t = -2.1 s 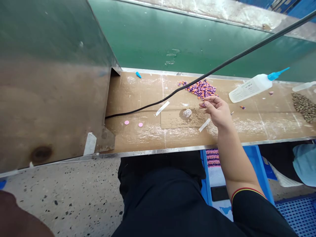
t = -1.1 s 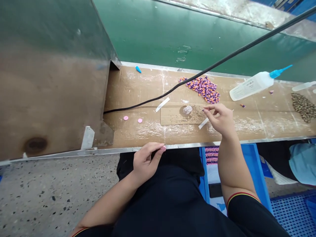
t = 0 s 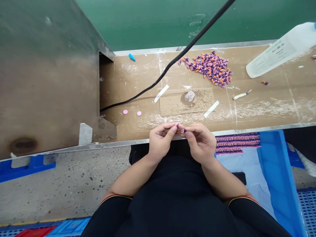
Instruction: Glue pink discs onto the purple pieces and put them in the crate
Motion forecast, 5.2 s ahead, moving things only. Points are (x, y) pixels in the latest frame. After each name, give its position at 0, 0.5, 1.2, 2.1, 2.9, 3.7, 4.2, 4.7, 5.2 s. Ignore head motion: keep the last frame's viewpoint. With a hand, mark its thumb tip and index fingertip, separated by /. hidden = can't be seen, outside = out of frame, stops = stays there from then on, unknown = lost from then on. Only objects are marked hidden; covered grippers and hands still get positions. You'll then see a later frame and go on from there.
purple and orange piece: (184, 131) (180, 131) (177, 128) (175, 131) (176, 134) (176, 135) (175, 136) (174, 137) (179, 135)
small pink disc: (177, 125) (175, 124) (175, 127) (174, 129) (175, 133) stops
left hand: (178, 127)/(178, 124) (177, 126)/(176, 124) (175, 130)/(175, 127) (174, 133)/(176, 129) (175, 137)/(178, 134) (173, 134)/(174, 135) (173, 135)/(173, 136) (172, 136)/(173, 136) (172, 139)/(176, 137)
right hand: (187, 131)/(183, 130) (184, 131)/(180, 130) (178, 130)/(176, 128) (177, 133)/(172, 132) (176, 137)/(174, 135) (176, 136)/(174, 136) (176, 137)/(173, 137) (174, 139)/(174, 138) (178, 136)/(176, 134)

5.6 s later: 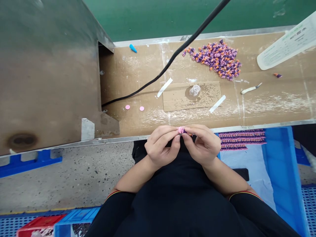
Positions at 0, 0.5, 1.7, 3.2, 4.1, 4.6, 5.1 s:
purple and orange piece: (186, 132) (182, 132) (199, 88) (171, 122) (173, 124) (174, 123) (176, 124)
small pink disc: (181, 130) (179, 132) (169, 120) (170, 122) (172, 124) (173, 123) (174, 123)
left hand: (178, 134)/(182, 133) (181, 137)/(180, 132) (170, 123)/(170, 120) (169, 125)/(171, 121) (171, 126)/(172, 124) (173, 129)/(175, 123) (174, 129)/(177, 123)
right hand: (183, 132)/(181, 129) (182, 133)/(179, 132) (201, 87)/(197, 89) (174, 125)/(169, 124) (175, 127)/(170, 126) stops

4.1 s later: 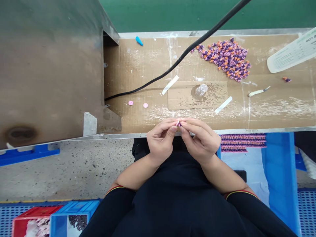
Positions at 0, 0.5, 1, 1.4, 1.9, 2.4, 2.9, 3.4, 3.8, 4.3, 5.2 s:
purple and orange piece: (180, 124) (181, 123) (183, 124) (185, 125) (195, 122) (202, 119) (262, 148) (251, 148) (250, 148) (250, 148) hidden
small pink disc: (178, 123) (180, 122) (181, 123) (182, 125) (192, 121) (199, 118) hidden hidden hidden hidden hidden
left hand: (177, 126)/(179, 124) (179, 128)/(181, 122) (180, 129)/(183, 123) (179, 129)/(182, 125) (170, 119)/(174, 116) (172, 118)/(176, 116) (193, 115)/(193, 111) (196, 113)/(194, 109) stops
right hand: (181, 127)/(178, 126) (182, 126)/(179, 125) (183, 127)/(180, 126) (184, 127)/(182, 125) (203, 115)/(199, 120) (204, 121)/(199, 120) (262, 146)/(259, 147) (252, 151)/(248, 149) (252, 150)/(248, 148) (252, 151)/(248, 150) (254, 150)/(251, 150)

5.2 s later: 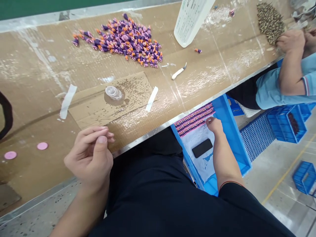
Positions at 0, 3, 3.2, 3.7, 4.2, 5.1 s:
purple and orange piece: hidden (139, 94) (112, 128) (96, 160) (90, 168) (87, 169)
small pink disc: hidden outside (76, 172) (87, 154) (78, 161) (77, 157)
left hand: (108, 134)/(104, 131) outside (66, 179)/(83, 167) (83, 158)/(95, 146) (75, 166)/(84, 158) (75, 161)/(82, 157)
right hand: (208, 122)/(206, 122) (139, 96)/(136, 97) (115, 129)/(111, 127) (105, 155)/(88, 164) (98, 164)/(83, 172) (92, 166)/(84, 172)

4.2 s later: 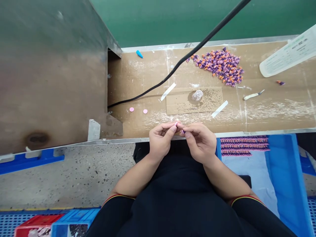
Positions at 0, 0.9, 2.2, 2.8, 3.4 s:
left hand: (177, 126)/(176, 125) (175, 123)/(173, 123) (180, 129)/(178, 125) (180, 129)/(180, 127) (181, 131)/(181, 126)

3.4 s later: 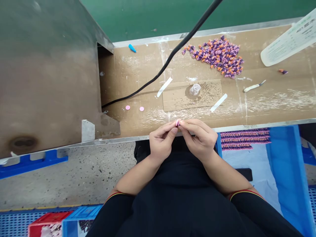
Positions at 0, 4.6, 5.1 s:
right hand: (180, 126)/(175, 126) (236, 80)/(231, 79) (211, 65)/(210, 68)

